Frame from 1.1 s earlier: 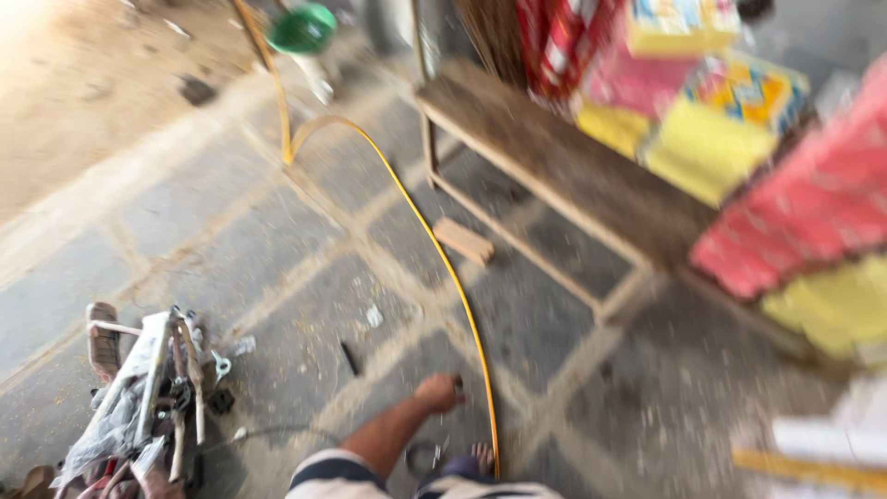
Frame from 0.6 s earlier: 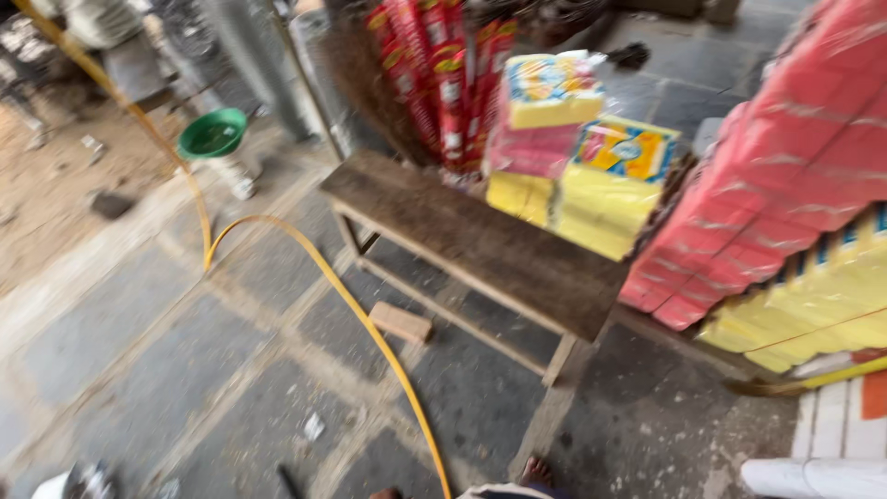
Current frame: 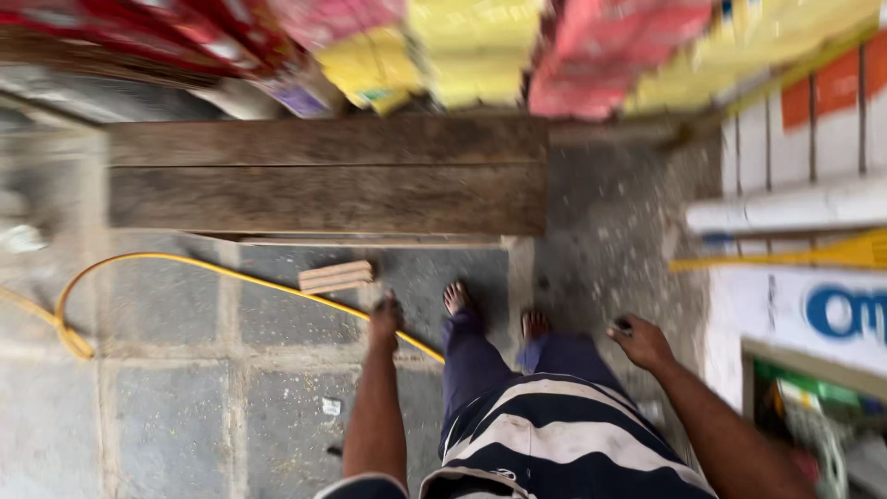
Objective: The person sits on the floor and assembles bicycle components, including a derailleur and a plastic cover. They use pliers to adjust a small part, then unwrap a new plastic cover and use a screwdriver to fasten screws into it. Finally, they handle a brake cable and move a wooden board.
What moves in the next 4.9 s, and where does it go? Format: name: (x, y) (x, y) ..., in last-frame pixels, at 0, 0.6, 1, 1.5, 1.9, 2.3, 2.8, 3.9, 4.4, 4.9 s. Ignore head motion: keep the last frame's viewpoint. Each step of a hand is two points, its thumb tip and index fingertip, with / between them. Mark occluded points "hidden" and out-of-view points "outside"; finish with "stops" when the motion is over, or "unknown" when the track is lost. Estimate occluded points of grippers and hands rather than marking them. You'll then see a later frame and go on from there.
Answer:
wooden bench: (327, 177) (367, 184) (382, 189) (500, 197) (547, 193) (538, 196) (533, 203) (528, 219) (506, 220) (513, 194)
left hand: (393, 273)/(399, 287) (370, 208)/(377, 219) (386, 219)/(393, 222) (548, 230)/(547, 243) (598, 223)/(595, 241) (538, 220)/(537, 236) (522, 232)/(524, 242) (512, 248)/(498, 263) (487, 244)/(476, 261) (511, 227)/(483, 250)
right hand: (595, 322)/(609, 311) (531, 213)/(537, 219) (549, 222)/(556, 231) (725, 206)/(724, 214) (759, 226)/(797, 220) (769, 202)/(779, 213) (761, 213)/(760, 221) (563, 182)/(574, 146) (567, 174)/(585, 144) (592, 155)/(603, 114)

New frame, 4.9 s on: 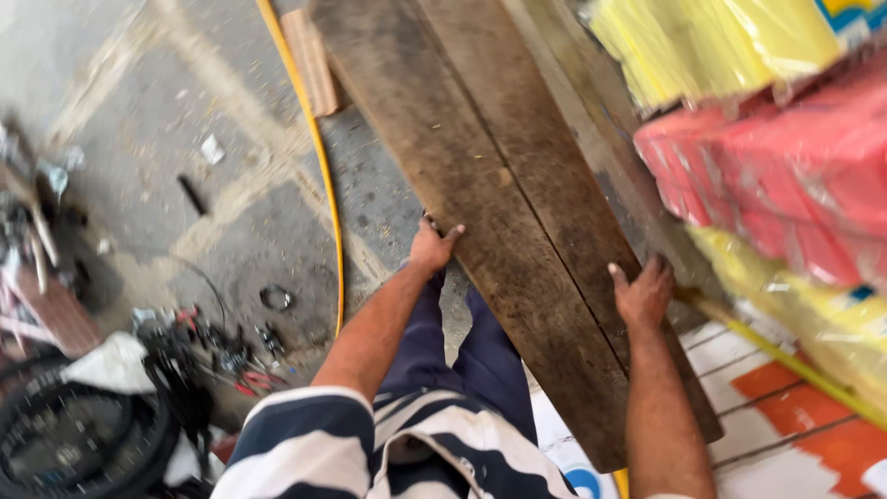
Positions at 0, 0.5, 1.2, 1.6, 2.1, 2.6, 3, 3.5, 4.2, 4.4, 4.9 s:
wooden bench: (516, 187) (539, 206) (534, 223) (534, 223) (534, 223) (540, 233) (568, 226) (560, 221) (452, 147) stops
left hand: (469, 218)/(430, 202) (370, 286)/(353, 268) (209, 203)/(195, 178) (257, 211)/(252, 185) (266, 260)/(249, 254) (365, 312)/(347, 291) (325, 341)/(305, 323) (355, 335)/(334, 319) (186, 308)/(177, 306) (141, 260)/(138, 259) (154, 278)/(157, 285)
right hand: (600, 251)/(657, 232) (552, 368)/(585, 347) (396, 380)/(419, 378) (396, 383)/(419, 382) (525, 375)/(549, 370) (622, 315)/(680, 294) (648, 291)/(700, 278) (587, 287)/(621, 265) (389, 222)/(412, 202) (337, 201)/(356, 183) (183, 57)/(208, 34)

